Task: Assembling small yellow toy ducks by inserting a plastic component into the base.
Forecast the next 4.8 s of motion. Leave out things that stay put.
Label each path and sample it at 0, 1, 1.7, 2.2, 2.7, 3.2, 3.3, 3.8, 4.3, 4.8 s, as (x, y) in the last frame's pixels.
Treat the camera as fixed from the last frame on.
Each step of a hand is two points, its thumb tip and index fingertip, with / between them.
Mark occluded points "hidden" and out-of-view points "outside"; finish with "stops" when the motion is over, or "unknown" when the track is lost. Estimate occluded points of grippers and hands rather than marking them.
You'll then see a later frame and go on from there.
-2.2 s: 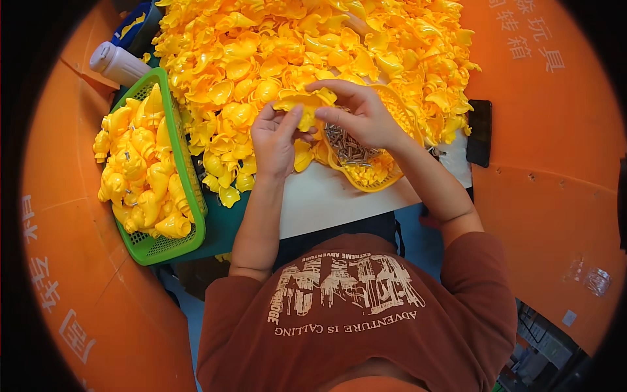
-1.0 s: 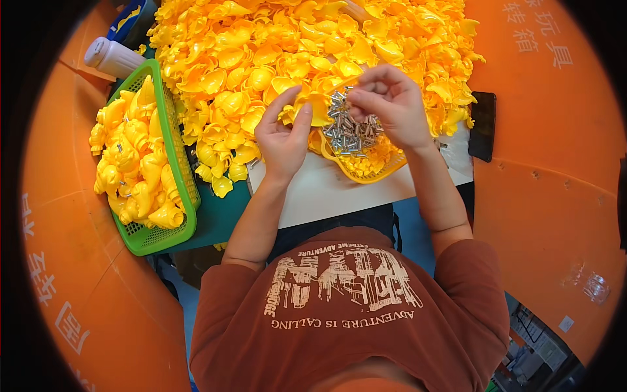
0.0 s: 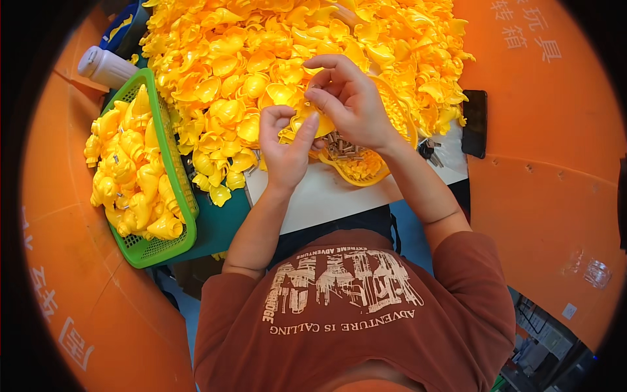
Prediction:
yellow duck body shell half: (312, 118) (259, 97) (288, 99) (287, 98) (285, 96) (281, 95) (285, 95) (285, 99) stops
small metal pin: (310, 89) (238, 82) (273, 83) (272, 84) (268, 83) (259, 84) (263, 85) (269, 84) stops
small curved yellow duck piece: hidden (295, 73) (293, 95) (290, 97) (313, 95) (310, 91) (315, 79) (284, 96) (286, 102) (286, 102)
left hand: (308, 118)/(297, 110) (237, 98)/(245, 91) (265, 102)/(273, 84) (263, 101)/(276, 84) (260, 100)/(272, 82) (254, 99)/(265, 81) (257, 98)/(268, 80) (261, 101)/(272, 85) stops
right hand: (315, 95)/(310, 70) (282, 85)/(289, 76) (303, 106)/(298, 94) (300, 105)/(300, 96) (300, 101)/(302, 80) (317, 101)/(317, 96) (318, 96)/(316, 92) (299, 106)/(296, 103) (301, 110)/(298, 108) (300, 113)/(300, 107)

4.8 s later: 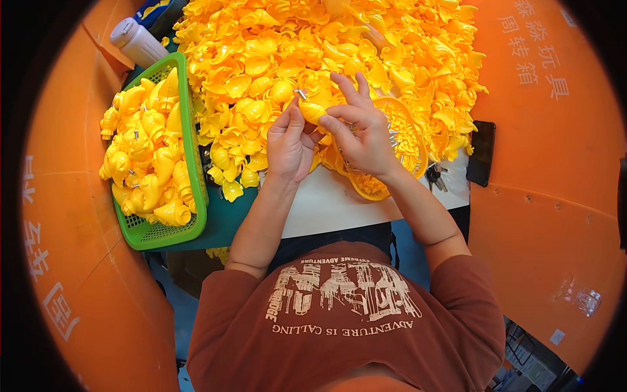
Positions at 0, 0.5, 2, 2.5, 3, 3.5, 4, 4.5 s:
yellow duck body shell half: (312, 112) (312, 108) (342, 131) (342, 132) (297, 107) (323, 117) (315, 113) (322, 116)
small metal pin: (301, 94) (295, 87) (335, 105) (333, 107) (277, 84) (313, 94) stops
small curved yellow duck piece: (312, 111) (300, 106) (332, 127) (329, 127) (282, 103) (311, 113) (305, 107) (314, 107)
yellow duck cover shell half: hidden hidden hidden hidden hidden (266, 44) (315, 90) (325, 108)
left hand: (291, 108)/(304, 93) (290, 108)/(307, 95) (323, 124)/(335, 110) (318, 123)/(332, 107) (274, 106)/(289, 88) (303, 109)/(320, 100) (294, 106)/(311, 96) (307, 110)/(313, 93)
right hand: (324, 124)/(324, 118) (395, 95)/(393, 90) (354, 121)/(354, 112) (349, 118)/(343, 111) (303, 75)/(299, 59) (262, 60)/(260, 39) (341, 91)/(322, 73) (330, 142)/(328, 94)

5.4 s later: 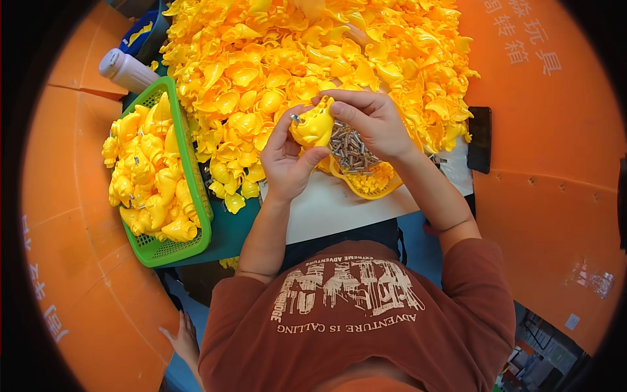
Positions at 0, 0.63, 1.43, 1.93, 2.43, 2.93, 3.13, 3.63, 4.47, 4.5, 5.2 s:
yellow duck body shell half: (311, 125) (315, 131) (312, 124) (312, 123) (314, 127) (310, 136) (307, 132) (312, 120) (315, 126) (316, 125) (302, 135)
small metal pin: (295, 119) (299, 125) (299, 110) (297, 110) (303, 116) (296, 137) (292, 125) (294, 107) (298, 117) (298, 116) (271, 135)
left hand: (328, 149)/(302, 106) (326, 149)/(305, 107) (315, 133)/(301, 102) (313, 133)/(300, 102) (319, 141)/(298, 105) (315, 146)/(304, 116) (305, 136)/(301, 109) (305, 128)/(300, 104) (312, 141)/(302, 108) (313, 142)/(303, 108) (281, 140)/(278, 119)
right hand: (335, 107)/(321, 97) (338, 113)/(328, 104) (325, 147)/(315, 103) (326, 144)/(314, 102) (327, 149)/(317, 104) (329, 122)/(313, 106) (325, 107)/(310, 102) (317, 139)/(310, 92) (327, 147)/(313, 95) (328, 148)/(312, 96) (309, 157)/(301, 133)

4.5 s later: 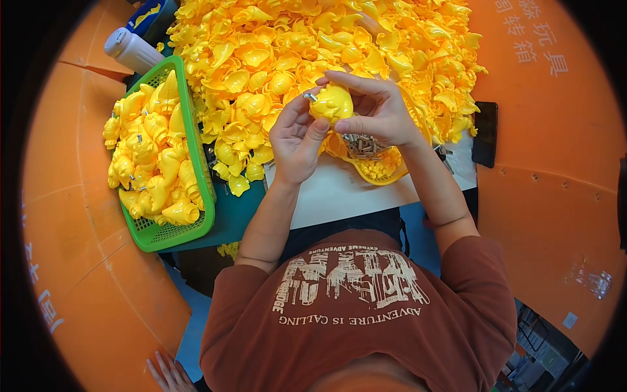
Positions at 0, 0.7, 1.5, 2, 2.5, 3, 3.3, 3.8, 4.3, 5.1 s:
yellow duck body shell half: (328, 106) (313, 115) (156, 184) (158, 195) stops
small metal pin: (310, 96) (281, 114) hidden hidden hidden hidden hidden hidden hidden hidden
yellow duck cover shell half: (333, 103) (318, 109) (156, 182) (160, 193) stops
yellow duck body shell half: hidden hidden hidden (373, 68) (308, 98) (353, 97) (338, 111) (341, 111) (338, 109) (307, 101)
small metal pin: hidden hidden hidden hidden hidden (378, 94) (350, 97) (344, 96) (338, 90) (285, 87)
left hand: (324, 122)/(314, 89) (292, 119)/(289, 98) (167, 152)/(130, 149) (324, 89)/(320, 75) (315, 91)/(309, 89) (338, 104)/(337, 100) (331, 105)/(335, 106) (335, 108)/(336, 115) (335, 109)/(334, 116) (302, 92)/(301, 83)
right hand: (339, 129)/(325, 77) (320, 137)/(312, 114) (386, 93)/(391, 75) (372, 54)/(379, 53) (385, 109)/(384, 104) (376, 102)/(371, 86) (356, 103)/(348, 91) (350, 99)/(340, 90) (347, 96)/(339, 86) (345, 69)/(342, 51)

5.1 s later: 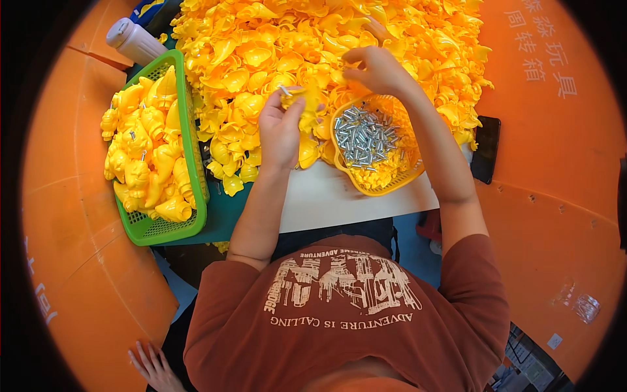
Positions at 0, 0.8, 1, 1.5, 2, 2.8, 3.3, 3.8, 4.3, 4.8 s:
yellow duck body shell half: (306, 106) (314, 96) (326, 98) (325, 103) (325, 103) (349, 126) (351, 130) (356, 142) (307, 94) (273, 85)
small metal pin: (285, 90) (296, 85) (310, 84) (314, 83) (314, 84) (339, 99) (340, 102) (350, 113) (289, 75) (253, 72)
small curved yellow duck piece: (351, 66) (332, 102) (335, 96) (323, 99) (322, 100) (336, 121) (336, 123) (345, 136) (297, 92) (269, 84)
left hand: (302, 96)/(302, 87) (295, 89)/(310, 77) (300, 93)/(319, 78) (303, 96)/(321, 80) (310, 105)/(323, 87) (328, 114)/(349, 110) (325, 120)/(348, 114) (339, 130)/(355, 116) (287, 92)/(304, 77) (261, 85)/(258, 66)
right hand: (348, 74)/(347, 56) (338, 107)/(337, 104) (346, 98)/(340, 94) (336, 107)/(332, 103) (332, 112)/(330, 106) (402, 116)/(400, 113) (378, 119)/(375, 109) (363, 127)/(363, 121) (314, 52)/(304, 36) (295, 60)/(302, 42)

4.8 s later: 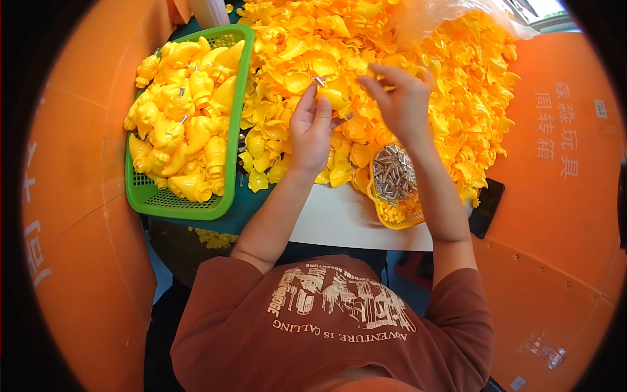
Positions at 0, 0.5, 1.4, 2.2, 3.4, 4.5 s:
yellow duck body shell half: (333, 100) (361, 116) (371, 132) (374, 137) (373, 133) (367, 127)
small metal pin: (319, 81) (349, 97) (361, 113) (367, 118) (367, 110) (352, 110)
small curved yellow duck piece: (330, 98) (352, 114) hidden hidden hidden hidden
yellow duck cover shell half: (377, 78) (372, 107) (376, 128) (378, 133) (378, 128) (372, 124)
left hand: (324, 96)/(324, 77) (348, 115)/(354, 92) (362, 140)/(359, 104) (369, 146)/(369, 112) (368, 134)/(366, 108) (352, 121)/(367, 110)
right hand: (361, 85)/(371, 71) (378, 134)/(383, 115) (379, 157)/(390, 121) (383, 160)/(394, 128) (382, 154)/(391, 121) (377, 136)/(378, 111)

